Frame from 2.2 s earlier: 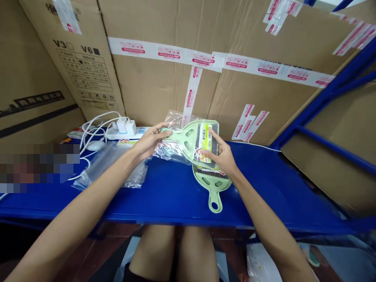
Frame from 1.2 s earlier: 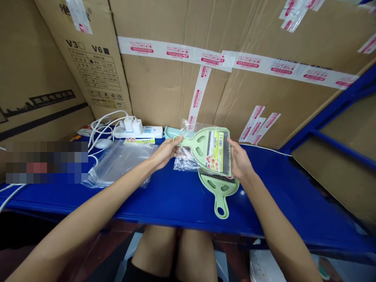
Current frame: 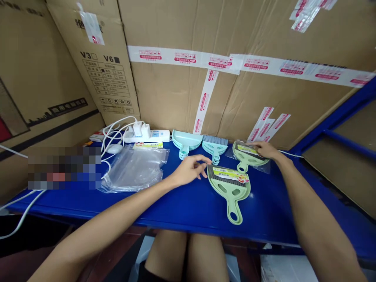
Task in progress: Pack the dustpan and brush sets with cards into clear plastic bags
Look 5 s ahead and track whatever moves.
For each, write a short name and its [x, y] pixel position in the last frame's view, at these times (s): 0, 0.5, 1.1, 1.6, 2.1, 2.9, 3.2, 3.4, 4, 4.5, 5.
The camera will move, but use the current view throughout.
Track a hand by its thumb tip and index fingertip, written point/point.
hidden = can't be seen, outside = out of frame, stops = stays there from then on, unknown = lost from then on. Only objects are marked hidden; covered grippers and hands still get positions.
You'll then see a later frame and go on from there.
green dustpan and brush set with card: [230, 186] [230, 186] [230, 186] [225, 185] [225, 182] [230, 152] [236, 149] [244, 148] [238, 167] [216, 183] [211, 168]
clear plastic bag: [251, 157] [243, 153] stops
clear plastic bag: [135, 168] [135, 168] [135, 168] [135, 168] [135, 168] [144, 172] [160, 182] [217, 205] [203, 206] [200, 209] [194, 175]
left hand: [210, 166]/[214, 166] [218, 198]/[219, 193] [219, 199]/[217, 191] [206, 188]/[214, 188] [208, 179]/[210, 182] [135, 171]/[125, 168] [149, 157]/[149, 151] [194, 180]/[195, 178] [207, 187]/[211, 186] [211, 183]/[216, 182] [192, 136]/[189, 127]
right hand: [250, 147]/[244, 147] [250, 167]/[248, 157] [249, 157]/[247, 154] [225, 174]/[222, 169] [227, 178]/[228, 175] [238, 155]/[237, 142] [243, 152]/[241, 138] [254, 152]/[251, 134] [241, 166]/[235, 151] [223, 178]/[212, 161] [221, 171]/[215, 154]

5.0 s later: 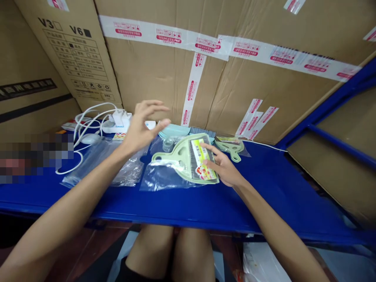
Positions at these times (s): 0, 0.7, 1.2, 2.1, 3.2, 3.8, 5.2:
green dustpan and brush set with card: [193, 159] [207, 144] [205, 148] [206, 151] [206, 155] [204, 151] [203, 148]
clear plastic bag: [172, 166] [188, 146] [188, 150] [208, 156] [210, 158] [211, 155] [209, 150]
left hand: [172, 124]/[170, 115] [182, 144]/[186, 138] [177, 133]/[186, 135] [181, 135]/[188, 147] [176, 132]/[187, 140] [176, 130]/[186, 139] [175, 130]/[184, 139]
right hand: [202, 162]/[199, 145] [213, 155]/[221, 132] [215, 150]/[220, 130] [226, 143]/[224, 139] [230, 141]/[230, 140] [239, 134]/[230, 137] [229, 140]/[233, 139]

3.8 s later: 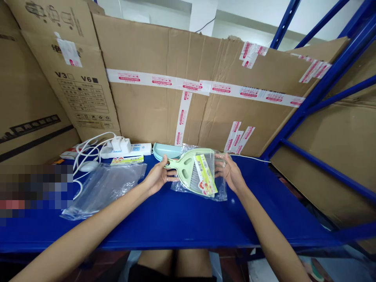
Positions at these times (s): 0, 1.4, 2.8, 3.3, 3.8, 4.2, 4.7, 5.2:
green dustpan and brush set with card: [195, 171] [194, 168] [219, 160] stops
clear plastic bag: [201, 174] [199, 169] [220, 159] [218, 159] [222, 159] stops
light blue dustpan: [166, 151] [166, 151] [166, 151] [166, 151] [167, 155] [165, 150] [204, 192] [168, 196]
light blue dustpan: hidden hidden hidden hidden hidden [181, 155] [226, 202] [213, 204]
left hand: [170, 154]/[179, 160] [169, 153]/[177, 160] [189, 196]/[194, 197] [173, 169]/[174, 167] [168, 162]/[164, 164] [170, 164]/[165, 170] [187, 245]/[186, 244] [163, 237]/[166, 236]
right hand: [222, 154]/[216, 156] [214, 160]/[219, 157] [222, 168]/[227, 164] [222, 172]/[227, 168] [209, 166]/[209, 169] [208, 161]/[204, 166] [222, 185]/[212, 174] [219, 196]/[219, 191]

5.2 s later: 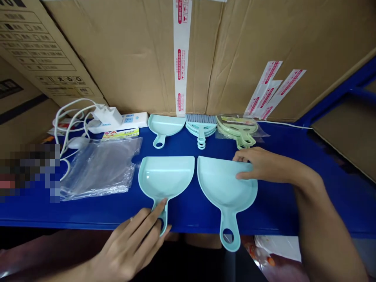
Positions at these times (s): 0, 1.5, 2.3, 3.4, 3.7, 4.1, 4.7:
clear plastic bag: [241, 128] [232, 129] [234, 129] [239, 130] stops
light blue dustpan: [227, 186] [214, 183] stops
light blue hand brush: hidden hidden hidden [190, 130] [195, 113] [136, 166] [130, 194]
light blue hand brush: [201, 125] [201, 125] [201, 125] [196, 124] [200, 105] [171, 150] [184, 178]
left hand: [161, 225]/[163, 225] [179, 170]/[187, 168] [170, 155]/[174, 155] [159, 139]/[158, 140] [150, 131]/[152, 134] [133, 117]/[140, 125] [135, 119]/[141, 129]
right hand: [236, 176]/[236, 169] [237, 149]/[240, 138] [236, 148]/[247, 142] [197, 138]/[195, 138] [212, 106]/[208, 106] [168, 222]/[149, 221] [195, 229]/[164, 223]

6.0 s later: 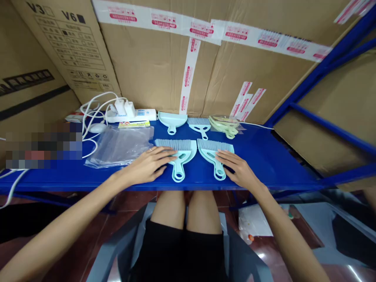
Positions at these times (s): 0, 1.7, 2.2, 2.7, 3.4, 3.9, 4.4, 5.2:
yellow label card: [134, 125] [134, 125] [134, 125] [134, 125] [134, 125] [142, 124] [143, 124] [139, 120]
left hand: [164, 164]/[177, 159] [169, 165]/[176, 163] [168, 164]/[177, 162] [163, 159]/[174, 156] [149, 140]/[163, 133] [140, 127]/[139, 124] [141, 129]/[140, 128] [135, 123]/[140, 115]
right hand: [223, 167]/[213, 159] [207, 136]/[201, 134] [204, 136]/[195, 132] [191, 179]/[185, 183] stops

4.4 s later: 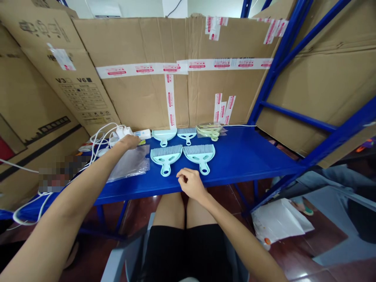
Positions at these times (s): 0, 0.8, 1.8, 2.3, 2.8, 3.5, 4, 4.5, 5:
yellow label card: hidden [136, 139] [185, 181] [167, 140] [168, 150] [169, 150] [170, 149] [169, 147] [163, 147]
yellow label card: [141, 143] [137, 139] [189, 179] [198, 133] [197, 144] [198, 147] [197, 145] [198, 137] [197, 147]
left hand: [139, 146]/[138, 146] [133, 143]/[137, 136] [184, 174]/[190, 172] [162, 142]/[173, 136] [169, 156]/[169, 147] [166, 153]/[169, 154] [165, 151]/[170, 152] [161, 150]/[169, 151] [168, 164]/[168, 163]
right hand: [182, 177]/[177, 180] [183, 177]/[177, 180] [189, 163]/[189, 165] [204, 135]/[204, 130] [201, 146]/[197, 143] [202, 144]/[199, 146] [196, 148]/[193, 145] [196, 141]/[194, 138] [200, 136]/[201, 139]

